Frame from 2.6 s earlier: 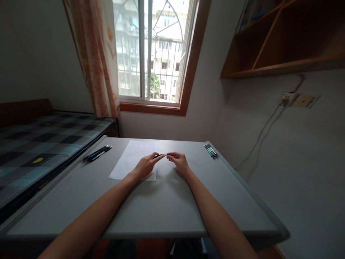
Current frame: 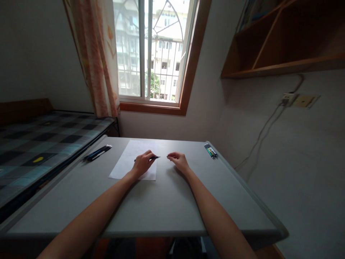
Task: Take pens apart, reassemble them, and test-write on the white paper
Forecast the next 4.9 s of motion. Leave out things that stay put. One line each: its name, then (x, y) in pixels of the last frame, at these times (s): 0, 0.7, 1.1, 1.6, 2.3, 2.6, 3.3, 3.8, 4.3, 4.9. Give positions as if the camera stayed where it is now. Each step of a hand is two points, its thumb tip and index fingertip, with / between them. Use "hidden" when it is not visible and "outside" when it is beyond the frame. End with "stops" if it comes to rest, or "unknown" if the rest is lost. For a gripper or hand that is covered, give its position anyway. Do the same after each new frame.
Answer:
right hand: (168, 157)/(168, 156) (174, 160)/(171, 160) (175, 159)/(170, 158) (167, 163)/(165, 159) (161, 163)/(162, 155) (162, 158)/(160, 156) (169, 158)/(168, 159) (168, 157)/(167, 157) (167, 155)/(167, 156) (169, 153)/(168, 154)

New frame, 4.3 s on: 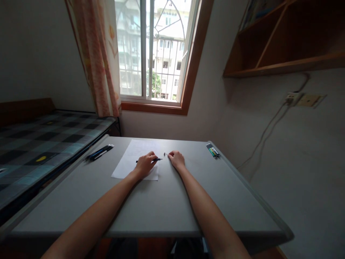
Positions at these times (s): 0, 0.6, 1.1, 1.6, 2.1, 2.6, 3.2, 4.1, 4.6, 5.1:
thin ink refill: hidden hidden (159, 158) (158, 158) (160, 155) (162, 155) (166, 154) (172, 153) stops
left hand: (158, 160)/(158, 161) (157, 160)/(157, 160) (157, 160)/(156, 159) (157, 160)/(155, 160) (157, 158)/(153, 158) (157, 157)/(152, 159) stops
right hand: (169, 155)/(169, 156) (171, 153)/(170, 154) (168, 153)/(165, 152) (162, 158)/(160, 158) (166, 155)/(164, 156) (167, 156)/(165, 155) (170, 155)/(169, 155) (174, 154)/(173, 154) (177, 157)/(176, 158) (175, 157)/(174, 155)

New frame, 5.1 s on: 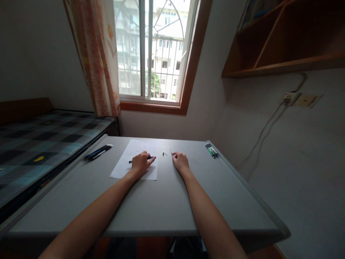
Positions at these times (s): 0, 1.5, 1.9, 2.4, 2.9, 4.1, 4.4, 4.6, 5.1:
black pen barrel: (142, 160) (142, 160) (142, 160) (142, 160) (142, 160) (151, 158) (155, 155) (158, 152) (161, 149)
left hand: (155, 157)/(150, 160) (155, 158)/(150, 161) (155, 158)/(150, 161) (156, 158)/(150, 161) (155, 158)/(150, 160) (156, 160)/(160, 157) (152, 157)/(156, 155) (151, 155)/(152, 152) (150, 152)/(150, 151)
right hand: (174, 156)/(172, 155) (171, 157)/(169, 156) (172, 157)/(170, 156) (173, 157)/(170, 156) (171, 158)/(169, 153) (162, 158)/(161, 159) (165, 154)/(165, 154) (168, 152)/(169, 152) (173, 150)/(173, 149)

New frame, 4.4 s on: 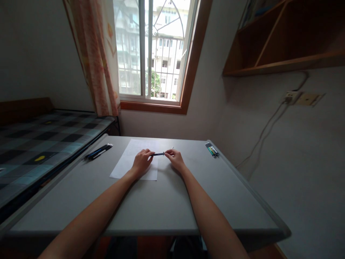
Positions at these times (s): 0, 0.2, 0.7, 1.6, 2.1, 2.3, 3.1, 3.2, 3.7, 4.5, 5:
black pen barrel: (155, 155) (158, 152) (161, 149) (162, 150) (162, 150) (163, 151) (164, 150) (164, 150) (163, 151) (159, 152) (158, 151)
left hand: (152, 156)/(156, 154) (151, 154)/(152, 152) (150, 152)/(150, 150) (152, 153)/(153, 152) stops
right hand: (165, 154)/(165, 154) (168, 151)/(168, 151) (173, 149)/(173, 148) (173, 148)/(173, 148) (171, 151)/(172, 151) (169, 152)/(170, 151) (170, 151)/(172, 146) (170, 152)/(171, 148) (170, 153)/(170, 150) (166, 156)/(165, 154) (165, 156)/(164, 154)

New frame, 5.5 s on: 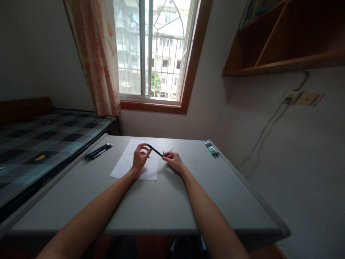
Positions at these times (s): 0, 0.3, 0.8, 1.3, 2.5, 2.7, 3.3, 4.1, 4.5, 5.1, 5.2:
black pen barrel: (156, 151) (156, 151) (159, 150) (179, 148) (180, 152) stops
left hand: (152, 150)/(148, 145) (152, 150)/(149, 145) (152, 151)/(151, 144) (151, 154)/(154, 153) (151, 154)/(149, 161) (153, 158)/(149, 163) stops
right hand: (162, 158)/(163, 157) (162, 158)/(163, 158) (164, 156)/(164, 155) (181, 153)/(181, 154) (170, 156)/(171, 159) (166, 159)/(168, 162) stops

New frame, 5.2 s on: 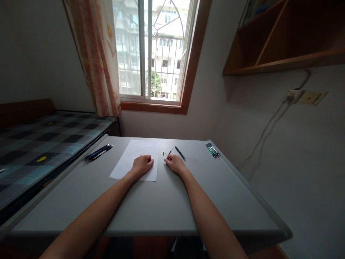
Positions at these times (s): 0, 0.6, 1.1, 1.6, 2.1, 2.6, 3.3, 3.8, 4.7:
black pen barrel: (180, 153) (180, 153) (180, 153) (180, 153) (180, 153) (180, 153) (180, 153) (181, 153) (166, 153)
left hand: (153, 160)/(150, 164) (154, 160)/(151, 163) (158, 160)/(153, 163) (158, 157)/(154, 159) (156, 158)/(154, 161) (155, 158)/(155, 160) (155, 159)/(155, 162) (155, 159)/(155, 161) (157, 157)/(161, 149)
right hand: (165, 160)/(167, 162) (165, 158)/(168, 163) (185, 151)/(185, 153) (183, 154)/(184, 149) (184, 154)/(185, 152) (183, 155)/(185, 154) (183, 157)/(185, 154) (183, 157)/(185, 157) (171, 156)/(172, 156)

